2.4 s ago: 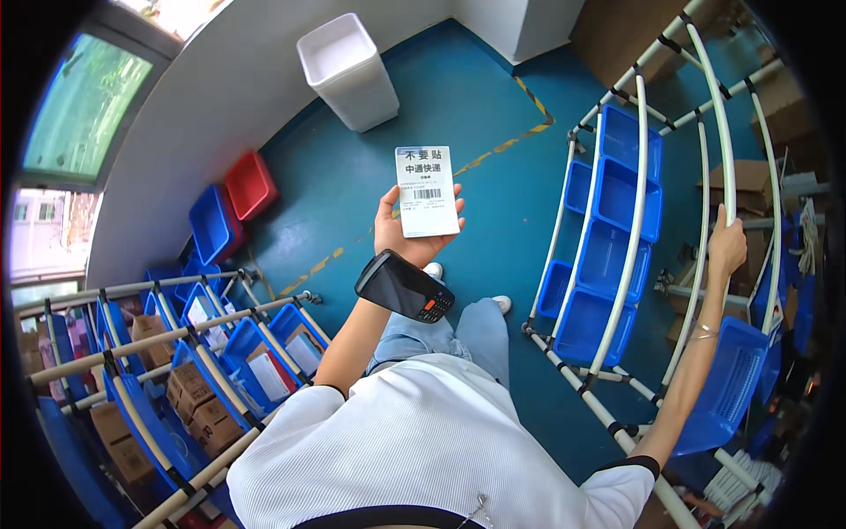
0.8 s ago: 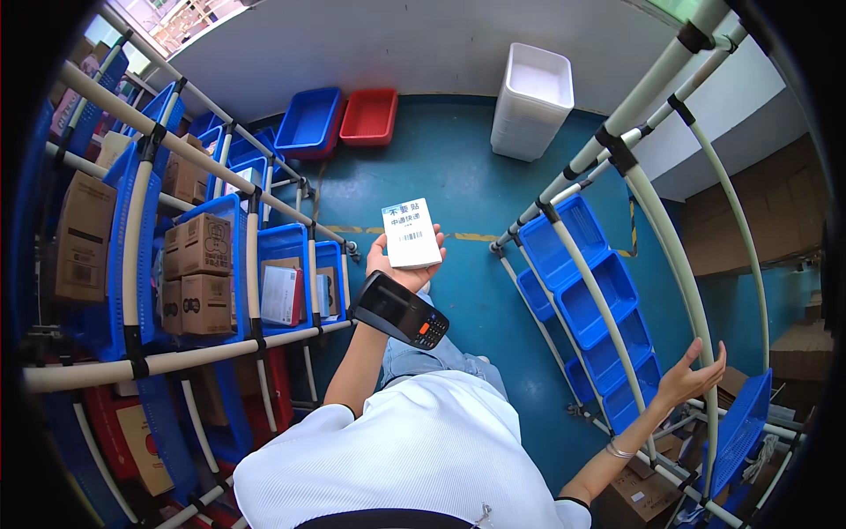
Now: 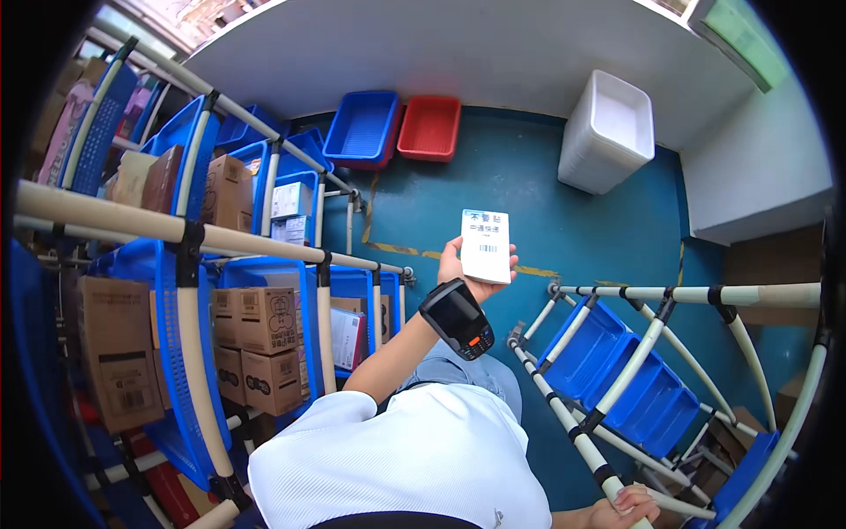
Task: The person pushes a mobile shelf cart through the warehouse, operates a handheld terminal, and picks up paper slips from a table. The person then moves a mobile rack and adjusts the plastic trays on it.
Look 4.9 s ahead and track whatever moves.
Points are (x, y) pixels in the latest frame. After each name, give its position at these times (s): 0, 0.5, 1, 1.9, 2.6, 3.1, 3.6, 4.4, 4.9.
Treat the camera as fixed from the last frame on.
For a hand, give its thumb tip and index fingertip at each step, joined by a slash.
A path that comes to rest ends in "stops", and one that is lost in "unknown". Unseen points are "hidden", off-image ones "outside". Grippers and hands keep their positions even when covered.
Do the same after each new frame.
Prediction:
stack of white paper slips: (485, 246) (482, 187) (478, 150) (580, 128) (677, 219) (680, 234) (687, 248) (665, 247) (674, 272)
white pipe shelf cart: (654, 377) (628, 448) (642, 436) (671, 386) (660, 392) (680, 400) stops
large blue plastic tray: (611, 370) (611, 370) (611, 370) (611, 370) (611, 370) (611, 370) (611, 370) (574, 400) (622, 357)
left hand: (468, 239)/(497, 237) (469, 174)/(497, 185) (470, 142)/(495, 153) (577, 114)/(591, 134) (683, 201)/(681, 232) (690, 217)/(680, 243) (697, 232)/(686, 259) (679, 235)/(661, 258) (688, 257)/(668, 284)
right hand: (649, 521)/(650, 500) outside (631, 440)/(635, 410) outside (525, 524)/outside (592, 383)/(595, 410) (556, 340)/(557, 352) (540, 355)/(536, 364) (558, 351)/(553, 370)

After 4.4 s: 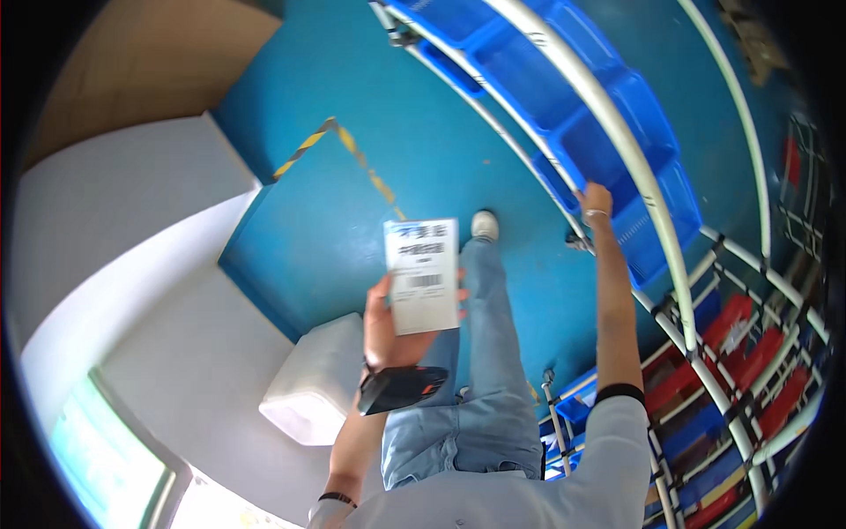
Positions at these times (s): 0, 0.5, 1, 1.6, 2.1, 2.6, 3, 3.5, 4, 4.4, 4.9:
stack of white paper slips: (423, 275) (454, 254) (470, 223) (377, 211) (401, 199) (395, 202) (373, 224) (368, 223) (342, 231) (325, 248) (334, 237)
large blue plastic tray: (613, 143) (601, 221) (678, 419) (714, 214) (735, 229) (666, 89) (667, 111) (710, 39) outside outside outside
large blue plastic tray: hidden (585, 234) (653, 446) (718, 221) (728, 240) stops
large blue plastic tray: hidden (595, 218) (668, 391) (702, 211) (720, 224) (648, 88) (652, 112) (674, 137) stops
large blue plastic tray: hidden (598, 217) (672, 397) (705, 211) (724, 225) (650, 87) (655, 111) (696, 45) (595, 3) (576, 22) (576, 22)
left hand: (386, 276)/(432, 251) (410, 255)/(467, 228) (422, 212)/(483, 197) (349, 201)/(396, 188) (367, 194)/(414, 182) (362, 199)/(411, 181) (344, 221)/(382, 203) (338, 222)/(378, 201) (313, 238)/(349, 209) (303, 253)/(331, 223) (312, 246)/(338, 212)
right hand: (577, 195)/(588, 194) (614, 281)/(632, 268) (638, 497)/(662, 485) (662, 254)/(676, 254) (690, 273)/(702, 261) (606, 129)/(617, 126) (622, 167)/(634, 172) (665, 140)/(680, 128) (583, 69)/(597, 73) (616, 60)/(634, 53) (467, 25)/outside

